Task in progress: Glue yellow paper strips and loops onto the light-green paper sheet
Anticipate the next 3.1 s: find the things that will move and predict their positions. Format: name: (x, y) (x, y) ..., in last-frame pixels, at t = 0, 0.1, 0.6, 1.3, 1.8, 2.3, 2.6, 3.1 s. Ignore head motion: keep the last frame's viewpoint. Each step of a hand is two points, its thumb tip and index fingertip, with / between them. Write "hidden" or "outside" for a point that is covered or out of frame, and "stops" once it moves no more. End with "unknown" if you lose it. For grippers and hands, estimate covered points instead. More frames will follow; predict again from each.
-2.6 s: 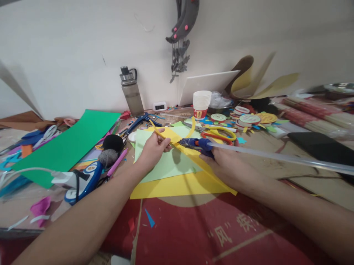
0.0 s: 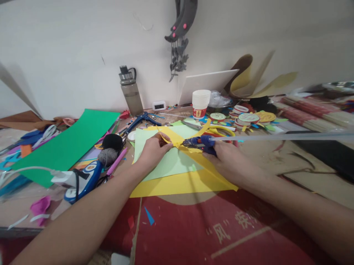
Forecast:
left hand: (173, 144)/(170, 142) (173, 144)/(170, 142) (173, 144)/(170, 142) (171, 140)/(168, 141) (169, 137)/(167, 139) stops

